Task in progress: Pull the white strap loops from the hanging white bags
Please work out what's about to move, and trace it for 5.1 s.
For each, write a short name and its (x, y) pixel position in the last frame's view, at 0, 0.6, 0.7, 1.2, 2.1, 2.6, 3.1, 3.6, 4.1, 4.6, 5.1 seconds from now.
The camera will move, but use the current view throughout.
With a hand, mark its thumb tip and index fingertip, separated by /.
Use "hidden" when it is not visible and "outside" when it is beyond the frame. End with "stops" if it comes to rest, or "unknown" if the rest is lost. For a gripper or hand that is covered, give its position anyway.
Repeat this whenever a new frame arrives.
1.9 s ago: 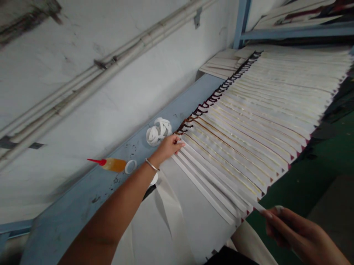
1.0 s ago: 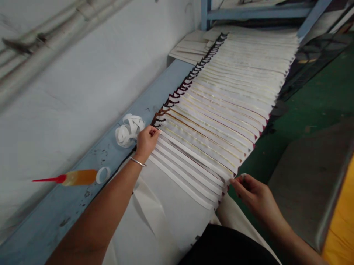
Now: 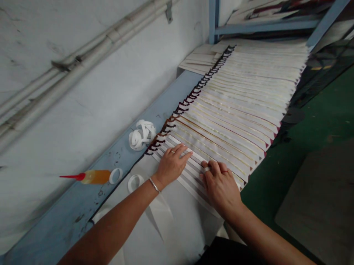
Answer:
white strap strip: (136, 183) (136, 183) (134, 187) (145, 219) (204, 165) (203, 157) (205, 156) (203, 154) (199, 156) (202, 155) (202, 155)
white strap strip: (116, 176) (116, 176) (116, 176) (116, 176) (116, 176) (116, 176) (116, 176) (116, 176) (116, 176) (117, 176) (144, 174)
left hand: (184, 160)/(192, 154) (145, 157)/(148, 157) (139, 172)/(136, 176) (143, 213)/(143, 215) (169, 136)/(167, 138) (172, 132)/(170, 135) (173, 132)/(171, 135) (179, 140)/(180, 138) (181, 146)/(184, 140) (108, 173)/(110, 174) (126, 183)/(128, 186)
right hand: (202, 174)/(202, 164) (204, 179)/(203, 171) (198, 184)/(197, 177) (152, 214)/(154, 214) (244, 194)/(244, 198) (242, 182)/(248, 192) (241, 178)/(248, 189) (226, 175)/(224, 167) (201, 165)/(202, 156) (200, 189)/(201, 177) (169, 210)/(159, 201)

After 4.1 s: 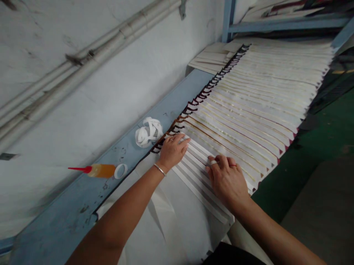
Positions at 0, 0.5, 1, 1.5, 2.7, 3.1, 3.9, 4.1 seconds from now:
white strap strip: (121, 172) (121, 172) (147, 172) (200, 197) (216, 156) (213, 153) stops
left hand: (188, 146)/(191, 140) (114, 168)/(115, 169) (132, 180)/(133, 183) (180, 193)/(175, 196) (183, 126)/(181, 128) (184, 126)/(181, 128) (194, 137)/(197, 136) (200, 151)/(209, 146)
right hand: (208, 167)/(209, 158) (207, 193)/(209, 180) (176, 212)/(165, 202) (212, 207)/(223, 221) (254, 181)/(257, 193) (254, 177)/(260, 190) (252, 179)/(235, 166) (239, 171)/(231, 169)

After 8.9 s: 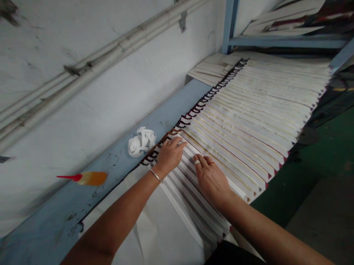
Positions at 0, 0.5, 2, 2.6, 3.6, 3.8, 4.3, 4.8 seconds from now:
white strap strip: (195, 154) (206, 158) stops
white strap strip: hidden hidden (213, 172) (211, 158) (210, 154) (209, 152) (202, 152) (211, 152)
left hand: (181, 148)/(186, 142) (144, 151)/(145, 150) (178, 142)/(175, 144) (181, 131)/(179, 133) (183, 132)/(179, 131) (187, 138)/(188, 136) (184, 143)/(190, 139) (147, 144)/(147, 145)
right hand: (199, 168)/(194, 158) (197, 174)/(195, 168) (258, 202)/(258, 207) (248, 193)/(251, 200) (245, 185)/(233, 176) (221, 173)/(211, 166) (205, 167)/(200, 156) (201, 179)/(199, 174)

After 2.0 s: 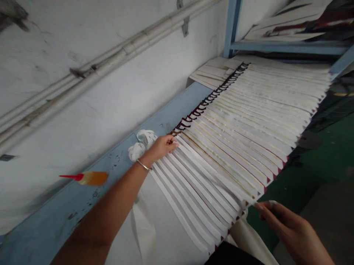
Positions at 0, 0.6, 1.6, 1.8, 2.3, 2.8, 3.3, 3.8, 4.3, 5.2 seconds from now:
white strap strip: (213, 175) (211, 161) (210, 157) (210, 156) (202, 155) (211, 155) stops
white strap strip: hidden hidden hidden hidden hidden hidden (148, 159) (181, 177) (220, 171) (221, 154)
left hand: (179, 145)/(176, 146) (182, 133)/(180, 135) (184, 135)/(180, 133) (187, 140)/(189, 138) (185, 145)/(191, 141) (148, 145)/(148, 146) (156, 155)/(156, 156) (169, 149)/(168, 150) (190, 140)/(184, 141) (186, 131)/(184, 133)
right hand: (257, 207)/(257, 212) (247, 197)/(250, 204) (244, 189)/(232, 180) (220, 176)/(211, 169) (205, 170)/(201, 159) (200, 182)/(199, 177) (177, 172)/(175, 173) (196, 191)/(201, 201) (256, 207)/(258, 219) (252, 188)/(257, 198)

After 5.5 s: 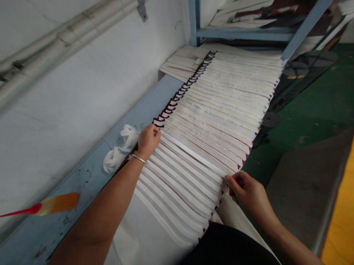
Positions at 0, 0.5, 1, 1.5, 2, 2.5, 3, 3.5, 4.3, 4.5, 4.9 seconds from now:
white strap strip: (192, 150) (188, 149) (184, 149) (190, 150) stops
white strap strip: hidden hidden hidden hidden (120, 140) (120, 140) (140, 175) (201, 191) (199, 153) (197, 149) (199, 147)
left hand: (159, 131)/(158, 134) (161, 132)/(158, 132) (168, 148)/(174, 142) (137, 144)/(139, 142) (127, 141)/(126, 142) (128, 144)/(129, 145) (131, 168)/(131, 171) (193, 186)/(189, 189) (165, 129)/(163, 131) (165, 127)/(163, 129) (165, 126)/(162, 128)
right hand: (225, 175)/(231, 184) (210, 170)/(206, 161) (185, 160)/(186, 154) (194, 170)/(194, 161) (184, 187)/(182, 182) (161, 173)/(160, 174) (166, 178)/(172, 187) (215, 197)/(219, 207) (233, 179)/(235, 188) (231, 175)/(232, 183) (230, 171)/(236, 180)

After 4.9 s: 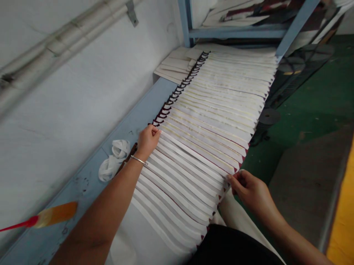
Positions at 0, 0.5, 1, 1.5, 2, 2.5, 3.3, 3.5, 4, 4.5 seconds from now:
white strap strip: (192, 152) (192, 150) (188, 147) (182, 147) (188, 152) stops
white strap strip: hidden hidden hidden hidden hidden (120, 144) (186, 188) (197, 179) (196, 152) (195, 145)
left hand: (160, 131)/(157, 133) (160, 131)/(157, 133) (161, 132)/(158, 131) (167, 147)/(175, 141) (121, 148)/(120, 155) (118, 142)/(120, 146) (162, 182)/(161, 185) (163, 163)/(158, 165) (160, 128)/(159, 129) (160, 126)/(159, 127)
right hand: (226, 175)/(233, 184) (227, 174)/(234, 183) (217, 170)/(208, 167) (185, 162)/(182, 154) (183, 176)/(181, 169) (176, 195)/(173, 192) (212, 201)/(217, 207) (231, 197)/(230, 200) (231, 173)/(231, 178) (230, 167)/(235, 175)

